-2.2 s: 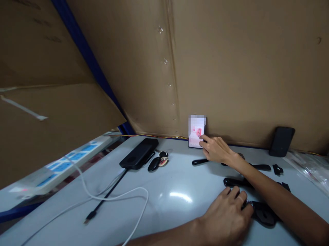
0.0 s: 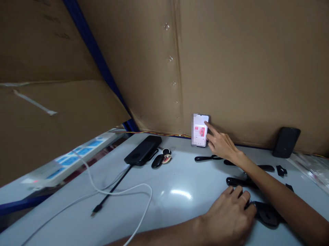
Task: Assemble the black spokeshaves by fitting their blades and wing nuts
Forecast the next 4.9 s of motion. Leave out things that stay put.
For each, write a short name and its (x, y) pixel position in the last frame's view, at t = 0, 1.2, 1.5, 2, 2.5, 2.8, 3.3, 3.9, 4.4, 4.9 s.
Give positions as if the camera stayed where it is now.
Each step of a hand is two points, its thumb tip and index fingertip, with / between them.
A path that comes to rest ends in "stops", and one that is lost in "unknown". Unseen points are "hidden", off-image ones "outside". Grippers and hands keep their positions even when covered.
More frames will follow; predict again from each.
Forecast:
large black spokeshave: (267, 215) (263, 214) (257, 199) (254, 200) (254, 204) (254, 207) (254, 210) (256, 210) stops
wide steel blade: (268, 217) (268, 217) (268, 217) (268, 217) (268, 217) (254, 199) (255, 207) (257, 211) stops
left hand: (252, 226)/(248, 213) (246, 216)/(248, 213) (233, 195)/(247, 179) (227, 199)/(242, 192) unknown
right hand: (212, 141)/(209, 142) (279, 169)/(270, 169) (264, 189)/(257, 186) (268, 179)/(259, 175) (272, 185)/(264, 188) (259, 215)/(258, 212) (255, 219)/(250, 206) (260, 216)/(248, 197) (279, 175)/(272, 174) (284, 188)/(290, 186)

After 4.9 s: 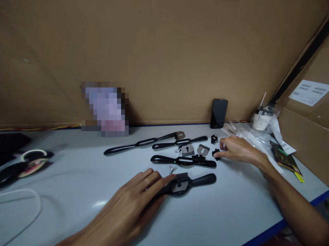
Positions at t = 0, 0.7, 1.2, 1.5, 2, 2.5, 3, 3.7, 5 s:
large black spokeshave: (179, 185) (180, 188) (180, 187) (180, 189) (182, 193) (181, 194) (181, 195) stops
large black blade cap: (216, 154) (183, 183) (182, 186) (181, 188) (183, 193) (182, 195) (183, 197) (186, 194) (185, 197)
silver wing nut: (172, 169) (172, 169) (172, 169) (172, 169) (172, 169) (172, 169) (172, 169) (172, 169) (186, 183)
left hand: (163, 190)/(178, 177) (159, 192)/(176, 193) (156, 194)/(178, 193) (156, 195)/(176, 192) (154, 200)/(178, 199) (155, 202)/(178, 199) (158, 203)/(178, 200) (151, 207)/(181, 199) (155, 206)/(179, 202)
right hand: (217, 154)/(221, 151) (187, 174)/(182, 180) (178, 197)/(175, 184) (181, 200)/(179, 186) (186, 206)/(180, 187) (185, 207)/(181, 190) (188, 208)/(178, 190) (179, 167)/(177, 169) (192, 182)/(190, 187)

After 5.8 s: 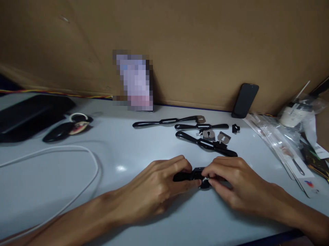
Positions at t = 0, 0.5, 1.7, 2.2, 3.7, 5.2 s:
large black blade cap: (204, 181) (202, 179) (200, 181) (196, 181) (203, 184) (200, 181)
left hand: (178, 181)/(202, 184) (177, 179)/(197, 183) (183, 178)/(202, 170) (183, 179)/(200, 173) (198, 185)/(196, 177) (195, 184)/(199, 171)
right hand: (212, 178)/(204, 184) (216, 184)/(203, 189) (205, 181)/(194, 187) (200, 182)/(191, 184) (209, 185)/(196, 183) unknown

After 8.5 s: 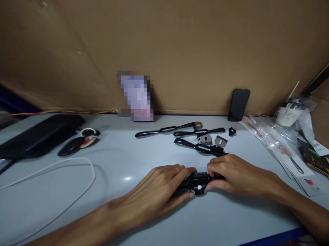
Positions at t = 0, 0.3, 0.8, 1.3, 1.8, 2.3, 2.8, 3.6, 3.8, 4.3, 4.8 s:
large black spokeshave: (199, 184) (199, 183) (196, 183) (196, 183) (196, 183) (198, 183) (206, 179) (137, 178) (120, 180) (110, 176) (110, 176)
medium black spokeshave: (204, 148) (204, 148) (204, 148) (204, 148) (204, 148) (204, 148) (204, 148) (204, 148) (204, 149) (203, 153) (201, 159)
large black blade cap: (199, 187) (198, 186) (196, 185) (196, 186) (196, 186) (198, 185) (206, 181) (133, 182) (115, 184) (111, 179) (111, 179)
silver wing nut: (199, 187) (199, 187) (197, 189) (199, 187) (199, 186) (199, 186) (206, 181) (133, 183) (113, 185) (110, 178) (110, 178)
left hand: (193, 191)/(196, 174) (194, 193)/(195, 175) (194, 192)/(195, 175) (193, 190)/(195, 176) (193, 190)/(196, 176) (193, 191)/(196, 175) (189, 182)/(195, 172) (181, 189)/(196, 185) (184, 185)/(196, 182) (175, 154)/(186, 149) (185, 174)/(197, 167)
right hand: (205, 189)/(214, 185) (206, 187)/(213, 182) (203, 194)/(204, 204) (204, 191)/(206, 199) (198, 191)/(202, 185) (203, 177)/(211, 174) (224, 179)/(222, 182) (222, 147)/(219, 152) (221, 155)/(218, 158) (225, 168)/(217, 171) (228, 140)/(225, 144)

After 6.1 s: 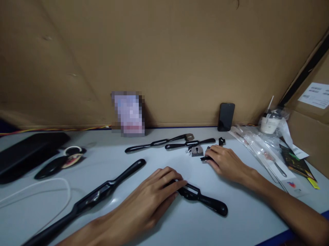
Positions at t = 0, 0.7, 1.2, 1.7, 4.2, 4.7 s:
medium black blade cap: (205, 159) (196, 164) (223, 129) (226, 151) hidden (239, 149)
left hand: (175, 189)/(193, 183) (176, 190)/(194, 183) (175, 190)/(192, 184) (173, 177)/(181, 156) (174, 176)/(180, 154) (177, 180)/(183, 157)
right hand: (208, 161)/(204, 159) (205, 164)/(197, 166) (226, 132)/(223, 132) (228, 147)/(225, 147) (236, 145)/(226, 146) unknown

